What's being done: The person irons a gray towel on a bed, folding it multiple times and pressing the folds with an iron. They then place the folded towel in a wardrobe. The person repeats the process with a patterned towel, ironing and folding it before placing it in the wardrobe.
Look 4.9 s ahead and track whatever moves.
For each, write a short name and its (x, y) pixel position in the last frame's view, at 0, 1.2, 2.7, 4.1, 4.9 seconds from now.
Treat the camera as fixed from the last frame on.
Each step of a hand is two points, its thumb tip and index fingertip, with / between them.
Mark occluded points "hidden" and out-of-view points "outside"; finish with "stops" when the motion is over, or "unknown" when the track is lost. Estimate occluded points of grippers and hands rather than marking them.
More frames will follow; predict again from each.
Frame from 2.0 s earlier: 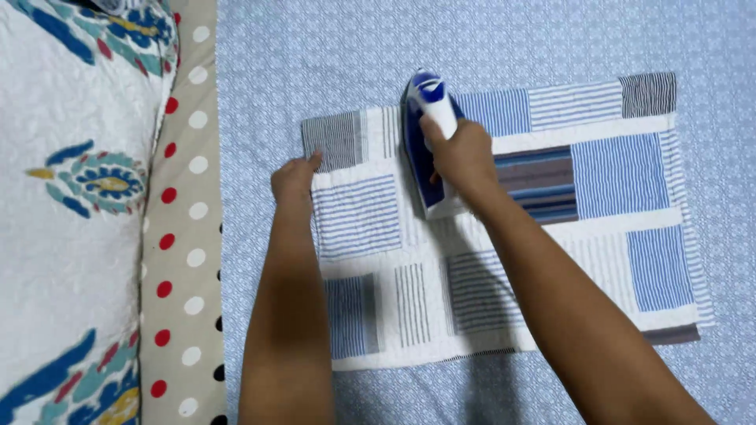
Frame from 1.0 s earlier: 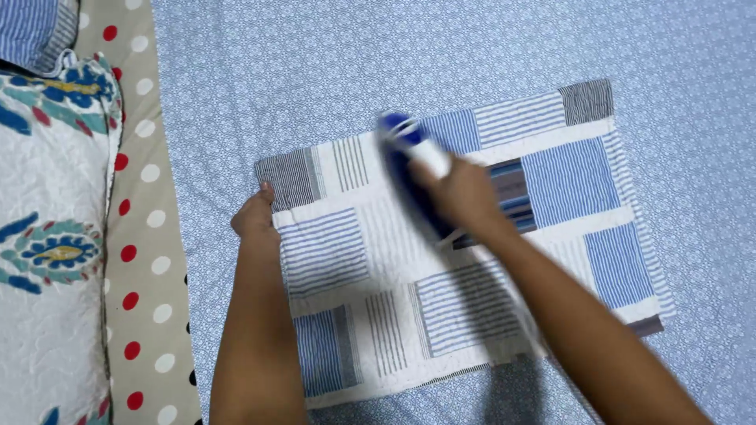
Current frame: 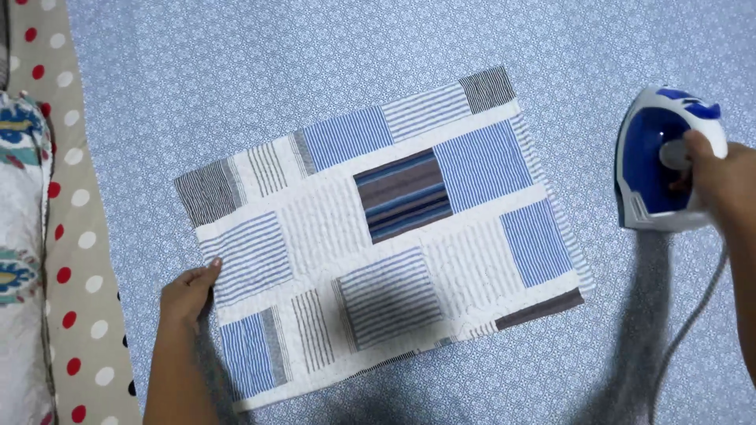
blue and white patchwork towel: (378, 242) (460, 214) (465, 257) outside (442, 212)
blue and white steam iron: (667, 159) (718, 147) stops
left hand: (218, 264)/(211, 275) (545, 337)/(533, 267) (415, 361)/(406, 339) outside (361, 325)/(363, 305)
right hand: (687, 138)/(695, 161) (496, 152)/(493, 143) (557, 322)/(566, 329) outside (541, 297)/(532, 287)

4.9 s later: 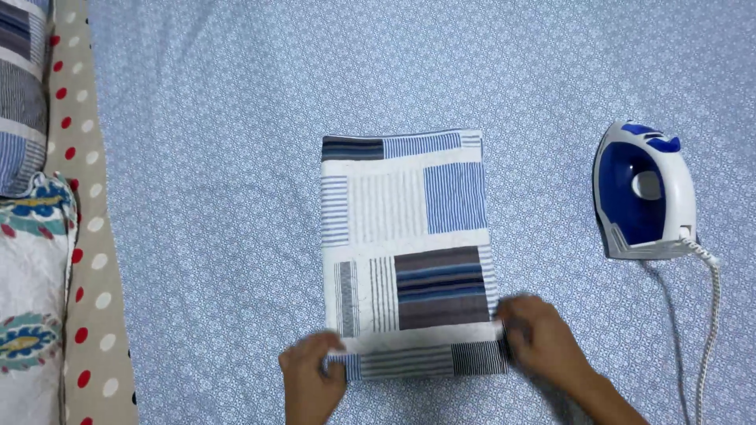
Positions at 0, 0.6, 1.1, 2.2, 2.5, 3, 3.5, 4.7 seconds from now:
blue and white patchwork towel: (409, 253) (403, 251) (404, 244) (389, 289) (412, 243) (421, 264) (421, 267) (428, 265)
blue and white steam iron: (645, 192) (645, 192) (645, 192) (645, 192) (645, 192) (645, 192) (617, 178) (361, 331)
left hand: (334, 361)/(337, 342) (364, 224)/(343, 196) (365, 220)/(345, 194) (331, 397)/(340, 377) (340, 351)/(312, 313) (342, 363)/(322, 345) (345, 367)/(335, 366) (363, 382)/(358, 375)
right hand: (510, 334)/(500, 323) (415, 220)/(428, 189) (408, 216)/(421, 180) (473, 234)/(462, 237) (527, 150)/(527, 131) (603, 273)/(613, 269) (621, 193)/(658, 162) (343, 352)/(347, 311)

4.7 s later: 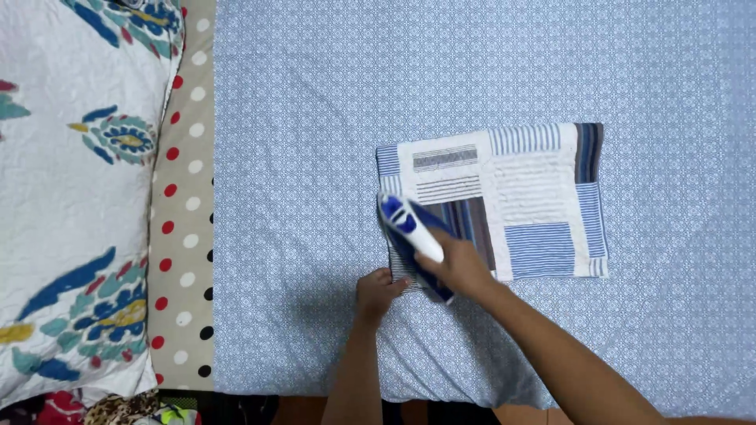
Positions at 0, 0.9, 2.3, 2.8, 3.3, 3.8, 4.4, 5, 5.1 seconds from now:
blue and white patchwork towel: (494, 203) (484, 198) (478, 184) (527, 183) (411, 284) outside outside outside outside
blue and white steam iron: (416, 242) (438, 206) (592, 247) (636, 253) (636, 253) hidden hidden hidden hidden
left hand: (407, 282)/(402, 276) (390, 181)/(384, 190) (404, 241)/(388, 245) (441, 256)/(436, 244) outside/(338, 380) outside outside outside outside
right hand: (417, 253)/(424, 222) (456, 210)/(470, 186) (643, 251)/(669, 242) (636, 273)/(629, 279) (530, 231)/(516, 224) outside/(227, 381) outside outside outside

